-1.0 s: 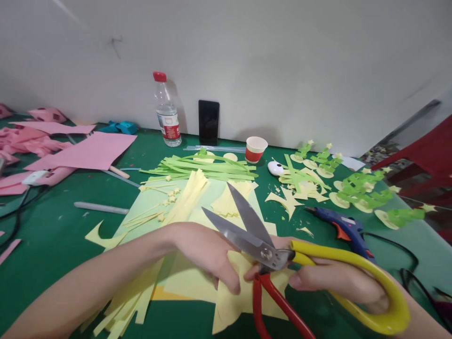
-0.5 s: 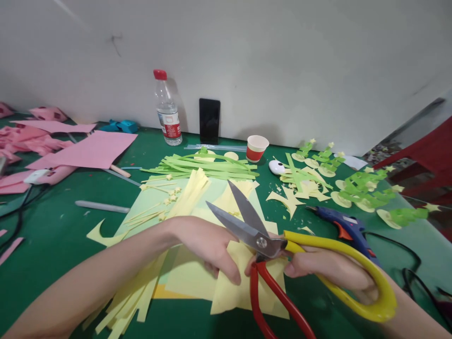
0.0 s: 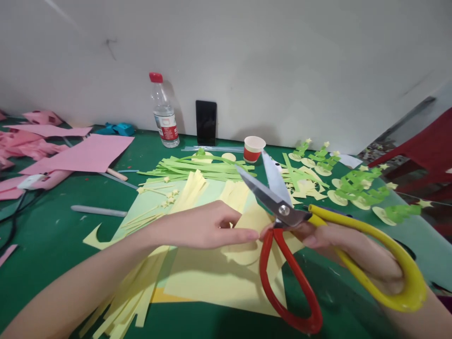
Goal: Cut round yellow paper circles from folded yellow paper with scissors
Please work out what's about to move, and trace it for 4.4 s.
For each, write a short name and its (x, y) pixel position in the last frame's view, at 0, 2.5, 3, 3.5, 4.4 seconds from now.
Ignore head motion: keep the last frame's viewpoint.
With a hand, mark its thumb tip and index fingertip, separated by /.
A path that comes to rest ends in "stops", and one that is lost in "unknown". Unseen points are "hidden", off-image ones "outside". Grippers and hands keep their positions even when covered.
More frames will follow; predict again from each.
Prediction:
scissors with red and yellow handles: (284, 212) hidden hidden (283, 240) (281, 238)
folded yellow paper with rounded edge: (251, 235) (259, 199) (260, 201) (260, 199) (253, 190)
left hand: (262, 237)/(222, 237) (251, 217)/(242, 253) (251, 218)/(245, 257) (250, 215)/(241, 260) (241, 206)/(230, 247)

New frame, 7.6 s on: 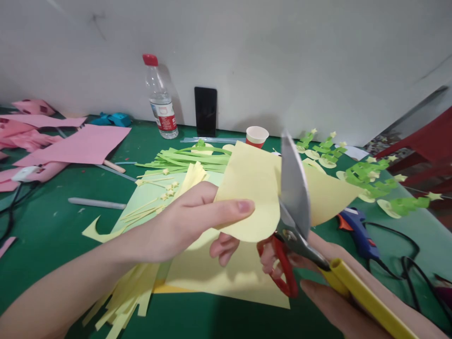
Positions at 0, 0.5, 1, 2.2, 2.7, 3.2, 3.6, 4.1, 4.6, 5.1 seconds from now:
scissors with red and yellow handles: hidden hidden (295, 237) hidden hidden (288, 244) (289, 247) (286, 239) (282, 228) (278, 216)
folded yellow paper with rounded edge: (267, 191) (267, 200) (264, 201) (259, 205) (256, 212) (249, 216) (245, 219) (238, 214) (251, 217) (246, 249)
left hand: (253, 209)/(222, 257) (262, 226)/(219, 267) (261, 224)/(216, 263) (258, 221)/(215, 254) (256, 228)/(210, 256) (251, 231)/(203, 256) (245, 231)/(195, 250) (237, 226)/(189, 243) (243, 229)/(198, 227) (250, 255)/(206, 254)

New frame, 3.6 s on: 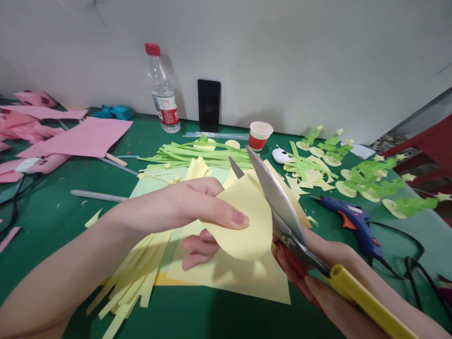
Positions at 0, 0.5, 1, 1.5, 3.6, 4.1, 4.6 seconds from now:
scissors with red and yellow handles: (292, 244) (290, 235) (287, 225) (284, 212) hidden hidden (292, 229)
folded yellow paper with rounded edge: (251, 213) (244, 208) (256, 212) (250, 244) (231, 156) (254, 192) (257, 196)
left hand: (251, 225)/(199, 244) (243, 220)/(193, 236) (247, 224)/(201, 220) (253, 251)/(209, 248) (229, 152)/(214, 183) (259, 197)/(230, 245) (262, 200)/(230, 249)

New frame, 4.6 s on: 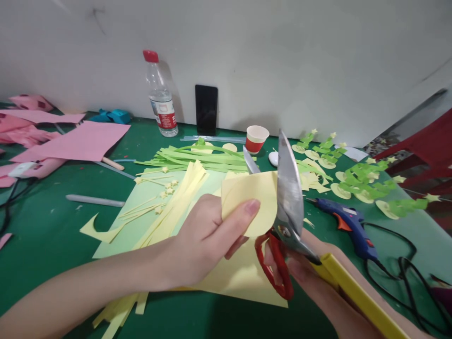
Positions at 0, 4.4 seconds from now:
folded yellow paper with rounded edge: (251, 200) (254, 211)
left hand: (256, 204)/(225, 253) (260, 213)/(233, 264)
right hand: (276, 255)/(263, 257) (287, 264)/(265, 262)

